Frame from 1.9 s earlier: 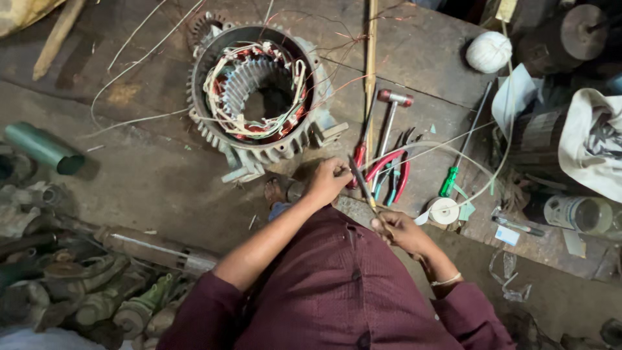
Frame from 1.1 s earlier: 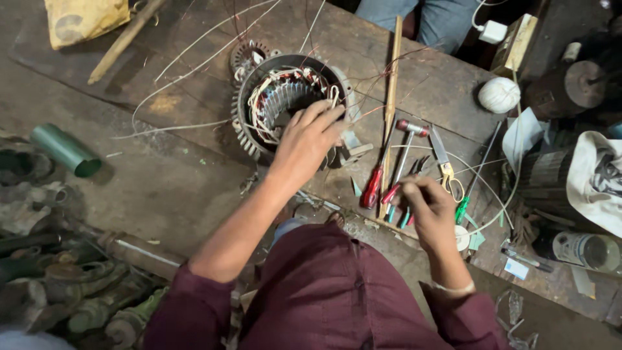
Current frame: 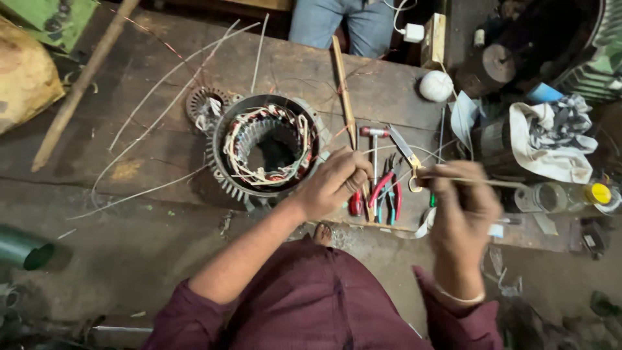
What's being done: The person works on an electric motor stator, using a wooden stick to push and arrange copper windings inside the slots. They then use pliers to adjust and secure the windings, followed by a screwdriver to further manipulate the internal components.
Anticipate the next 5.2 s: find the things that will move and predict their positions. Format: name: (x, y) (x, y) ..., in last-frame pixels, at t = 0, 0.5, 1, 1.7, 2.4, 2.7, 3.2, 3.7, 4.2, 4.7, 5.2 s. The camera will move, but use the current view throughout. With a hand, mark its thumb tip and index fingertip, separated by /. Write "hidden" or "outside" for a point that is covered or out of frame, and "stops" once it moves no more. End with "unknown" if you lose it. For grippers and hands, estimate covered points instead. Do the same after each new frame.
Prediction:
brass-handled scissors: (411, 160) (411, 160) (411, 160) (411, 160) (451, 175) (476, 234) (445, 217) (459, 220) (417, 197) (406, 202) (394, 166)
short white sleeve piece: (481, 182) (425, 168) (279, 186) (258, 162) (258, 162) (258, 162) (258, 162) (258, 162) (258, 162) (258, 162) hidden
short thick white sleeve piece: hidden hidden hidden hidden hidden hidden hidden hidden (404, 165) (381, 164) (372, 222)
left hand: (364, 177)/(363, 175) (367, 179)/(364, 174) (294, 189)/(284, 175) (279, 226)/(276, 220) (394, 200)/(395, 196) (422, 215)/(427, 206) (432, 224)/(435, 200) (430, 199)/(437, 194) (404, 167)/(406, 164) (377, 167)/(376, 164) (358, 213)/(364, 213)
right hand: (440, 178)/(442, 170) (393, 175)/(398, 167) (329, 160)/(328, 152) (342, 166)/(346, 157) (446, 193)/(439, 193) (463, 243)/(480, 251) (445, 236)/(447, 245) (454, 240)/(450, 254) (422, 215)/(417, 229) (409, 220)/(406, 231) (370, 224)/(362, 207)

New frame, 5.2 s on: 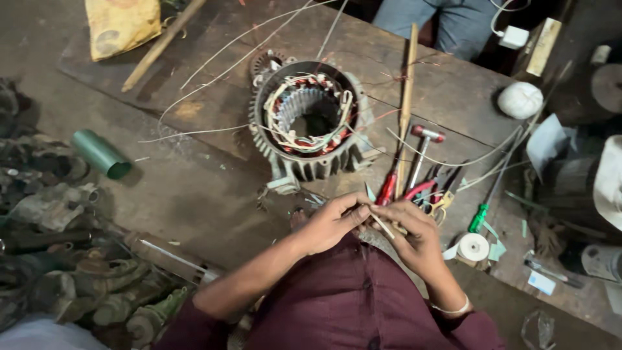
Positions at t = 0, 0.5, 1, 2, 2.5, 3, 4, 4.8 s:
short thick white sleeve piece: (382, 225) (369, 214) (368, 173) (331, 170) (307, 144) (292, 134) (287, 138) (272, 135)
left hand: (370, 211)/(377, 214) (270, 138)/(279, 142) (301, 165)/(304, 161) (295, 163)/(300, 148) (264, 139)/(269, 123) (280, 138)/(278, 125) (281, 133)/(273, 124) (255, 137)/(257, 132)
right hand: (382, 227)/(377, 207) (348, 203)/(346, 195) (337, 169)/(345, 162) (298, 159)/(303, 152) (281, 131)/(292, 132) (354, 184)/(362, 188) (380, 200)/(393, 183) (389, 227)/(381, 211)

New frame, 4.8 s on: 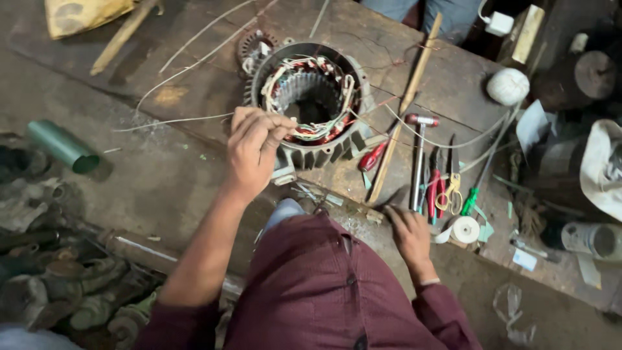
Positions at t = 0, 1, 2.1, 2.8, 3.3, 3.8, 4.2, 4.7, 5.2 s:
thin dark scraper blade: hidden (294, 188) (312, 175) (304, 187) (302, 179) (301, 171) (295, 180) (288, 191) (281, 201)
left hand: (286, 128)/(289, 123) (266, 210)/(270, 213) (252, 189)/(286, 195) (262, 214)/(264, 212) (255, 228)/(261, 214) (278, 213)/(280, 205) (253, 226)/(257, 212) stops
right hand: (397, 222)/(390, 206) (307, 196)/(310, 190) (316, 189)/(321, 180) (306, 196)/(309, 190) (293, 203)/(291, 190) (302, 187)/(306, 181) (285, 206)/(288, 193) (296, 201)/(301, 192) (299, 207)/(301, 196)

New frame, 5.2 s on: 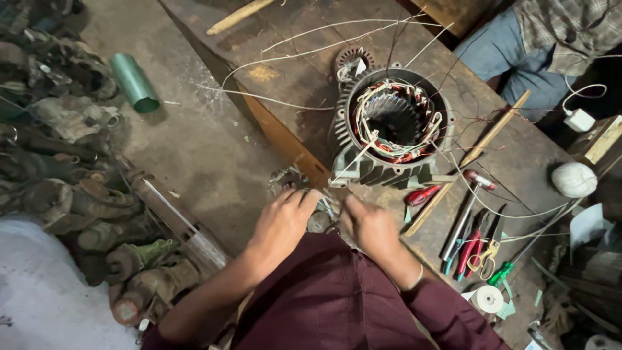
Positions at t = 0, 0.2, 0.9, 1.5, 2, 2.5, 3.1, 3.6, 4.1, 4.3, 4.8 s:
thin dark scraper blade: (332, 195) (331, 194) (325, 186) hidden hidden hidden (323, 193) hidden hidden hidden (321, 189)
left hand: (303, 208)/(313, 196) (304, 207)/(310, 200) (297, 200)/(310, 182) (298, 205)/(305, 196) (307, 199)/(313, 187) (298, 205)/(306, 196) (319, 209)/(323, 205) (302, 197)/(309, 189) (307, 199)/(309, 195) (319, 199)/(323, 195) (297, 198)/(306, 187)
right hand: (347, 207)/(353, 198) (347, 205)/(351, 198) (347, 208)/(338, 176) (350, 201)/(339, 172) (366, 199)/(366, 188) (340, 198)/(345, 195) (337, 205)/(342, 199) (341, 200)/(347, 194) (336, 203)/(343, 194) (350, 194)/(353, 189) (337, 199)/(342, 193)

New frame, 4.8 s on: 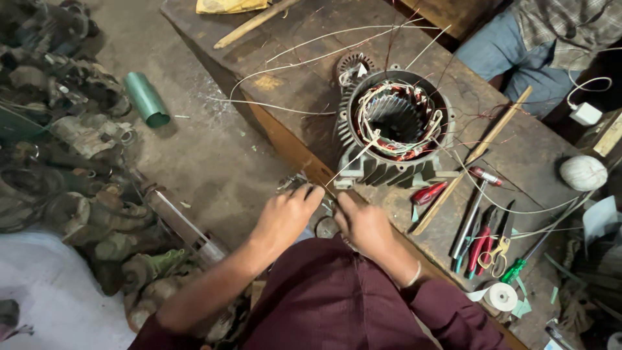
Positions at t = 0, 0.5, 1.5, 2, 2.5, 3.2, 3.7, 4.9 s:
left hand: (306, 203)/(314, 193) (318, 207)/(319, 201) (307, 210)/(317, 199) (329, 216)/(332, 209) (306, 202)/(314, 196) (330, 216)/(334, 209) (304, 201)/(313, 190) (303, 203)/(313, 193)
right hand: (344, 203)/(349, 198) (340, 208)/(345, 201) (342, 199)/(349, 194) (344, 206)/(350, 198) (344, 208)/(350, 194) (355, 195)/(363, 195) (346, 203)/(349, 194) (339, 207)/(343, 201)

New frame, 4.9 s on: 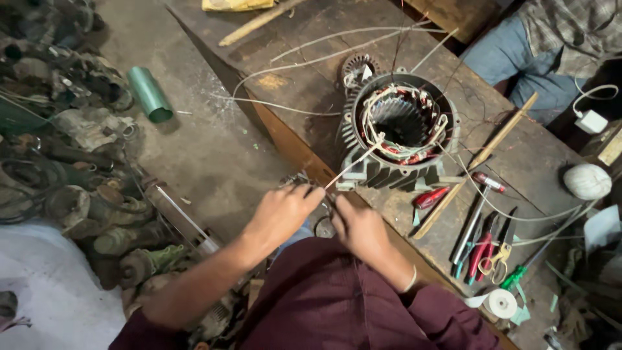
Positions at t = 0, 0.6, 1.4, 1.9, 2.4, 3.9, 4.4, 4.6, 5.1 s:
electric motor stator in finned housing: (401, 128) (401, 128) (401, 128) (401, 128) (401, 128) (390, 131) stops
short white sleeve piece: (357, 161) (357, 161) (357, 161) (357, 161) (357, 161) (357, 161) (357, 161) (357, 161) (354, 109)
short thick white sleeve piece: (376, 145) (376, 145) (376, 145) (376, 145) (376, 145) (376, 145) (376, 145) (376, 145) (370, 106)
left hand: (304, 201)/(314, 191) (332, 209)/(334, 208) (313, 203)/(316, 196) (311, 196)/(320, 188) (315, 203)/(317, 198) (365, 187)/(330, 141) (337, 151)/(336, 96) (323, 151)/(306, 116) (356, 130)/(370, 110)
right hand: (340, 206)/(344, 200) (344, 206)/(352, 197) (332, 207)/(341, 197) (356, 198)/(356, 188) (336, 209)/(342, 202) (429, 200)/(433, 189) (388, 208)/(389, 203) (394, 206)/(396, 205) (397, 217)/(400, 216)

